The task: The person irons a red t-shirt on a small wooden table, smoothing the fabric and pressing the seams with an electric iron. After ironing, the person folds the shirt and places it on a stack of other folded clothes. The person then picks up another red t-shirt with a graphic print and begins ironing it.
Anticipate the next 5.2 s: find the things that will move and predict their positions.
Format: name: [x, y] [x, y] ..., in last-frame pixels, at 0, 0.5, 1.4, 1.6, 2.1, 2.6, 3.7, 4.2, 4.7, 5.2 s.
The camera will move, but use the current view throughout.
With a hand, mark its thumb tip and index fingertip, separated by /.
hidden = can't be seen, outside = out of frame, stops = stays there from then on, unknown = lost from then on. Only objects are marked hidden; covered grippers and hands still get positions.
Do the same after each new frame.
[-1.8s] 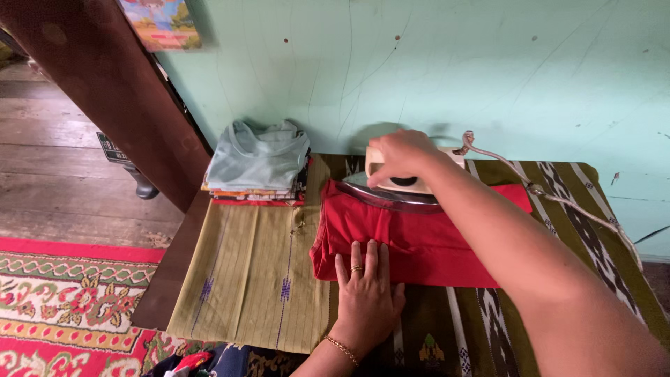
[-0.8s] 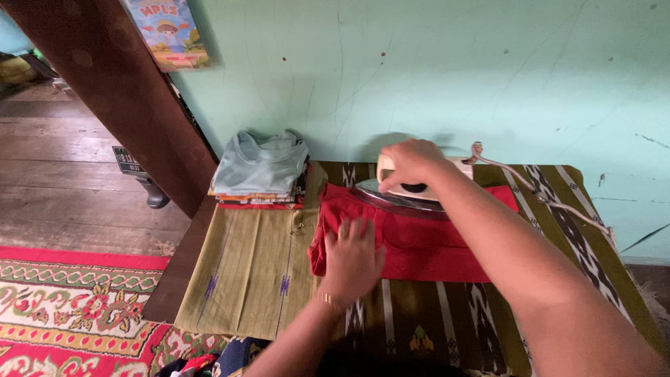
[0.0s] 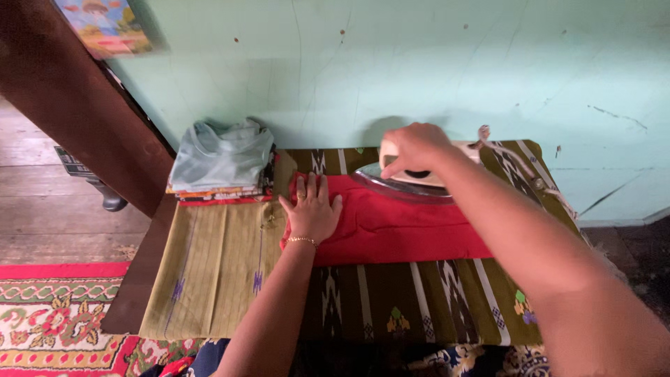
cream electric iron: [417, 175] [453, 172] [458, 188] [455, 185] [453, 187] [457, 167] [454, 246] [452, 244] [451, 247] [436, 259]
left hand: [338, 197]/[321, 175] [338, 198]/[321, 176] [338, 200]/[322, 178] [338, 200]/[321, 177] [339, 200]/[322, 178] [339, 200]/[322, 177] [337, 198]/[320, 174] [363, 233]/[353, 205] [358, 242]/[350, 210] [340, 248]/[333, 220]
right hand: [386, 179]/[394, 150] [423, 177]/[434, 148] [433, 197]/[439, 165] [427, 191]/[433, 156] [425, 193]/[426, 153] [426, 168]/[439, 139] [426, 260]/[430, 224] [424, 256]/[426, 221] [422, 255]/[427, 220] [404, 273]/[409, 234]

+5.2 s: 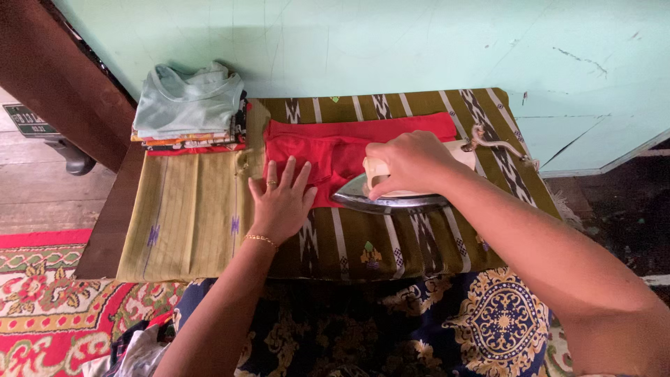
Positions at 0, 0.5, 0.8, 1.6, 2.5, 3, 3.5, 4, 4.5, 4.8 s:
cream electric iron: [402, 186] [425, 184] [430, 152] [412, 149] [448, 162] [452, 155] [501, 179] [431, 94] [422, 117] [424, 115]
left hand: [314, 189]/[307, 163] [313, 191]/[306, 164] [332, 166]/[320, 142] [377, 157]/[367, 131] [394, 162]/[386, 138] [393, 162]/[386, 138] [393, 163]/[386, 140] [387, 165]/[387, 155] [378, 151]/[371, 138] [367, 151]/[349, 126]
right hand: [373, 201]/[378, 166] [392, 189]/[401, 156] [400, 104]/[424, 99] [391, 99]/[418, 91] [433, 110]/[461, 103] [441, 103]/[472, 97] [480, 121]/[508, 120] [403, 92]/[417, 69] [391, 127]/[394, 104] [396, 120]/[403, 96]

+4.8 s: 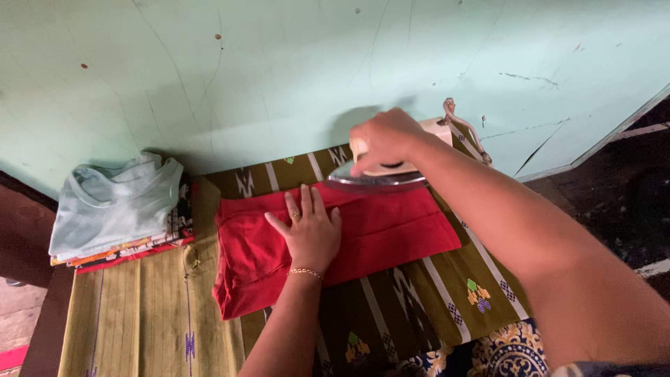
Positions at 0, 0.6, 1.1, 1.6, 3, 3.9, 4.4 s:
cream electric iron: [387, 165] [392, 164] [413, 170] [451, 169] [442, 216] [455, 106] [454, 117]
right hand: [358, 177]/[361, 147] [361, 174]/[369, 149] [373, 165]/[393, 140] [406, 148]/[425, 138] [405, 167]/[432, 161] [482, 99]/[494, 100] [494, 156]/[512, 151]

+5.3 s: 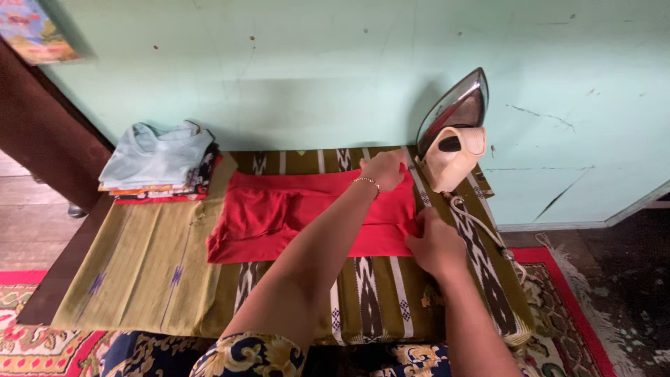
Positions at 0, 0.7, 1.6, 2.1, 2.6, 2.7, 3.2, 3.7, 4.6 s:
cream electric iron: [452, 136] [452, 136] [452, 136] [451, 130] [400, 203] [391, 213] [375, 203] [380, 235] [390, 208]
red t-shirt with car print: [314, 215] [298, 217] [298, 223] stops
left hand: [398, 177]/[402, 170] [314, 171]/[326, 173] [315, 202]/[311, 179] [317, 224]/[313, 204] [310, 212]/[304, 187] [309, 213]/[303, 187] [311, 213]/[304, 191] [313, 217]/[305, 191] [315, 217]/[309, 189]
right hand: [407, 239]/[422, 223] [335, 246]/[336, 229] [433, 181]/[462, 174] [444, 150]/[468, 137] [361, 162]/[388, 160] [355, 175]/[381, 170] [331, 165]/[358, 156] [333, 198]/[357, 186] [356, 170]/[383, 152]

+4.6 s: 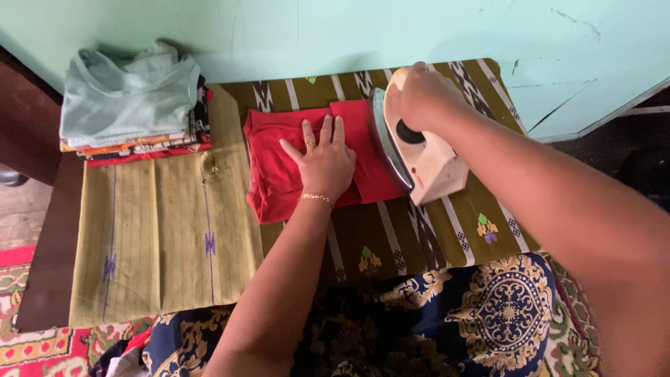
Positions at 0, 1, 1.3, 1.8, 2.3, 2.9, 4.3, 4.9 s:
cream electric iron: [417, 138] [391, 161] [378, 135] [387, 164] [374, 146] [384, 146] [434, 161] [492, 78]
left hand: [346, 151]/[335, 118] [327, 141]/[321, 119] [323, 147]/[321, 124] [325, 143]/[323, 126] [326, 144]/[322, 125] [325, 145]/[323, 124] [362, 153]/[351, 125] [413, 173]/[409, 146]
right hand: [396, 92]/[425, 70] [362, 109]/[393, 96] [358, 85]/[382, 77] [360, 117]/[384, 104] [350, 97]/[376, 83] [364, 94]/[390, 83] [427, 106]/[450, 92] [512, 60]/[541, 56]

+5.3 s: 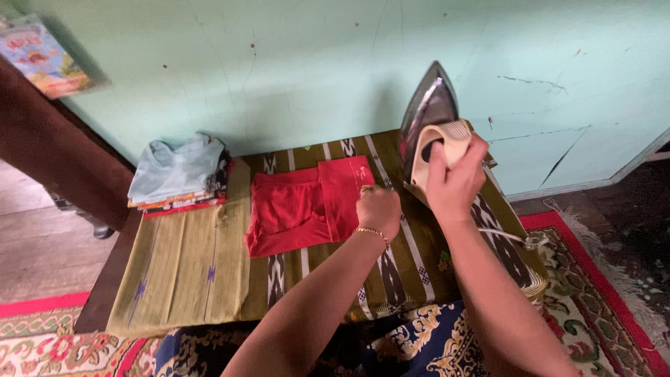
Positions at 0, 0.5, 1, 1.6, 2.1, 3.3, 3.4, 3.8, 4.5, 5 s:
cream electric iron: [434, 136] [441, 153] [439, 158] [437, 162] stops
left hand: [386, 213]/[383, 203] [386, 195]/[387, 191] [287, 192]/[296, 186] [291, 197]/[291, 188] [297, 193]/[300, 181] [296, 195]/[292, 176] [294, 196]/[294, 175] [347, 201]/[345, 179] [322, 250]/[325, 219] [302, 252]/[322, 221]
right hand: [438, 146]/[465, 133] [444, 171]/[470, 159] [444, 176]/[468, 166] [440, 186]/[463, 180] [327, 247]/[342, 212] [344, 243]/[340, 232] [345, 245]/[339, 234] [349, 247]/[341, 236] [333, 243]/[332, 237] [350, 248]/[339, 241]

